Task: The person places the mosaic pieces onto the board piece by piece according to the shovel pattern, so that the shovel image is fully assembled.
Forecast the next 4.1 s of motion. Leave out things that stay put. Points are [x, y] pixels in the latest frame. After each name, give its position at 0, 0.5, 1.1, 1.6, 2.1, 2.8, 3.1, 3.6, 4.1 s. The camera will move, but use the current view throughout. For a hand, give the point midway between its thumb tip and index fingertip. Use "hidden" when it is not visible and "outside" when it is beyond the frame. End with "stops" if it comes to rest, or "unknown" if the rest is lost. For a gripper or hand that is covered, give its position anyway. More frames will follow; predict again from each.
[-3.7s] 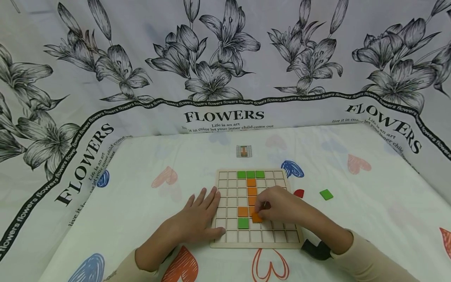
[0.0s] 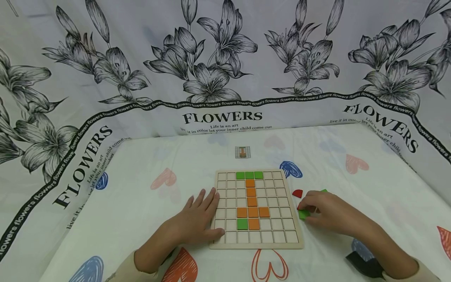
green square tile: [304, 214] [293, 216] [279, 218] [268, 223] stops
right hand: [297, 217] [286, 219] [273, 222] [261, 226] [259, 228] [261, 230] [273, 224] [310, 201] [316, 198]

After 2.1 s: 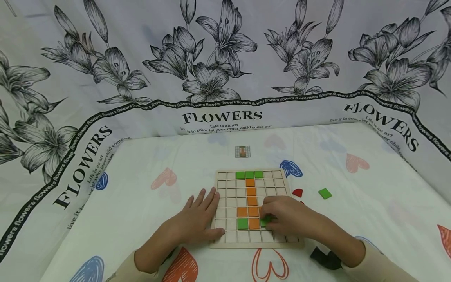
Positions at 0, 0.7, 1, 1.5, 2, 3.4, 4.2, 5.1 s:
green square tile: [325, 193] [325, 193] [325, 193] [325, 193] [325, 192] [289, 204] [262, 234] [253, 238]
right hand: [259, 227] [261, 230] [273, 224] [310, 200] [316, 197] [282, 209] [257, 238] [248, 245]

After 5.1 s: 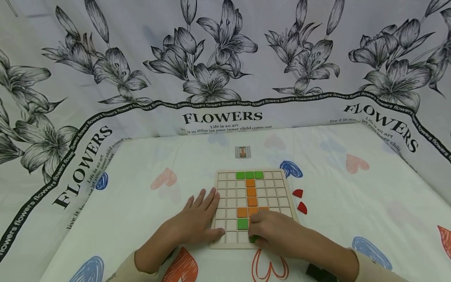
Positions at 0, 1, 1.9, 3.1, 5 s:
red quarter-circle tile: [298, 193] [298, 193] [300, 196] [288, 204] [243, 239]
right hand: [248, 245] [278, 220] [291, 203] [280, 211] [237, 245]

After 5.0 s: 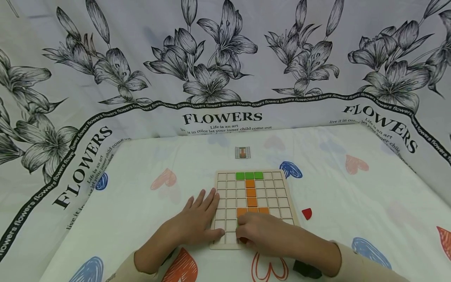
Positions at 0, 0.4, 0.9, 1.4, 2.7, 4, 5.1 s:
red quarter-circle tile: [307, 214] [307, 214] [307, 214] hidden [307, 213] [266, 238] [266, 237]
right hand: [237, 245] [239, 241] [239, 244] [275, 228] [298, 218] [262, 243] [263, 240]

